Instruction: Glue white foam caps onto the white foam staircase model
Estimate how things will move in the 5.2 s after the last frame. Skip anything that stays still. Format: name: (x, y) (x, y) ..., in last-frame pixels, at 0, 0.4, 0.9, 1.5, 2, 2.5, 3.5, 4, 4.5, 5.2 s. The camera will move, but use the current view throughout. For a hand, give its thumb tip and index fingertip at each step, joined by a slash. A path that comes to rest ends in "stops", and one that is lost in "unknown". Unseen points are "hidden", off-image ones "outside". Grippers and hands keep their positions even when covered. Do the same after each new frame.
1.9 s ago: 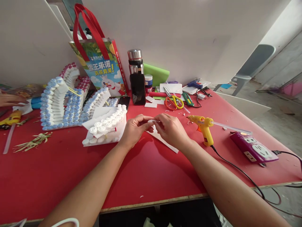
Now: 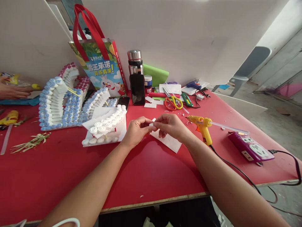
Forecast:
right hand: (153, 124)/(157, 126) (152, 124)/(155, 126) (155, 125)/(158, 126) (153, 124)/(158, 126) (156, 124)/(157, 126) (156, 126)/(155, 128) (162, 124)/(169, 132) unknown

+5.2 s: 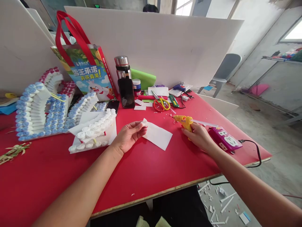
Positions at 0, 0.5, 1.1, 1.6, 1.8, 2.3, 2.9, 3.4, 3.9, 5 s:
yellow hot glue gun: (186, 122) (169, 112) (166, 121) (163, 123) stops
right hand: (182, 130)/(191, 133) (164, 117)/(162, 122) (162, 123)/(162, 132) (159, 126)/(163, 137) (159, 125)/(164, 136) (158, 126)/(166, 136) (158, 127)/(164, 136) (160, 125)/(167, 135) (159, 125)/(167, 135) (159, 127)/(165, 136)

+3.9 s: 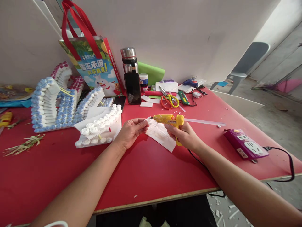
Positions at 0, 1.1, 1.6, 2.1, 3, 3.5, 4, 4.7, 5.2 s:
yellow hot glue gun: (172, 122) (172, 123) (174, 121) (200, 117) (194, 120) stops
right hand: (166, 124)/(174, 136) (166, 126)/(173, 136) (167, 124)/(175, 135) (191, 118)/(195, 128) (187, 125)/(198, 130) (169, 123)/(165, 123) (160, 114)/(150, 119) (160, 114)/(149, 119) (158, 116)/(150, 125)

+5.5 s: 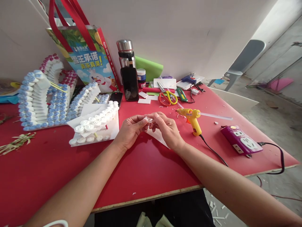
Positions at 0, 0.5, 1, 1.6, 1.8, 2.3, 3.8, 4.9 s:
white paper strip with rolled end: (155, 134) (155, 133) (155, 129) (154, 129) (154, 126) (156, 129) stops
left hand: (149, 120)/(149, 120) (147, 119)/(148, 121) (149, 120)/(147, 123) (148, 120)/(148, 121) (145, 118)/(145, 119) (144, 116)/(141, 118) (148, 118)/(143, 120) (149, 124)/(147, 123)
right hand: (156, 116)/(148, 125) (150, 122)/(144, 117) (148, 129)/(143, 119) (146, 130)/(142, 121) (147, 128)/(145, 113) (144, 133)/(145, 122) (144, 137)/(144, 125) (148, 130)/(147, 125)

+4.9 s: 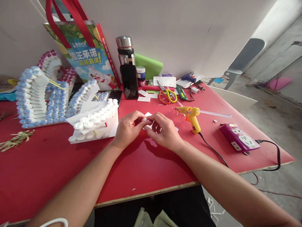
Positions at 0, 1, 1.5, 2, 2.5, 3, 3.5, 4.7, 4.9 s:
white paper strip with rolled end: (154, 126) (154, 127) (156, 131) (157, 131) (158, 132) stops
left hand: (149, 122)/(146, 120) (148, 121)/(146, 123) (148, 120)/(144, 121) (149, 121)/(146, 119) (151, 121)/(156, 116) (151, 121)/(149, 119) (152, 121)/(152, 116) stops
right hand: (148, 128)/(147, 123) (148, 129)/(145, 124) (150, 118)/(154, 121) (153, 115)/(157, 123) (157, 110)/(159, 117) (151, 117)/(152, 119) stops

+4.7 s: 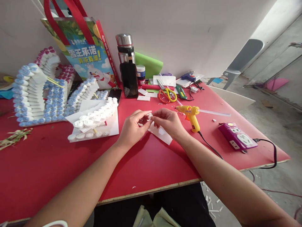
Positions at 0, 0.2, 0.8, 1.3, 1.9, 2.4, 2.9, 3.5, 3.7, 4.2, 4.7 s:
yellow hot glue gun: (191, 113) (191, 113) (191, 113) (191, 113) (191, 113) (191, 113) (189, 113) (202, 109) (202, 108) stops
left hand: (152, 120)/(154, 113) (152, 119)/(153, 114) (150, 116)/(151, 116) (149, 117)/(149, 117) (147, 118)/(148, 113) (144, 115)/(147, 113) stops
right hand: (149, 117)/(153, 118) (151, 117)/(152, 117) (152, 116)/(154, 117) (152, 116)/(154, 118) (195, 131)/(211, 142) (172, 124)/(170, 123) (185, 127)/(195, 137) (199, 117)/(205, 122) (202, 119)/(208, 123) (165, 96)/(166, 93) (166, 97)/(169, 88)

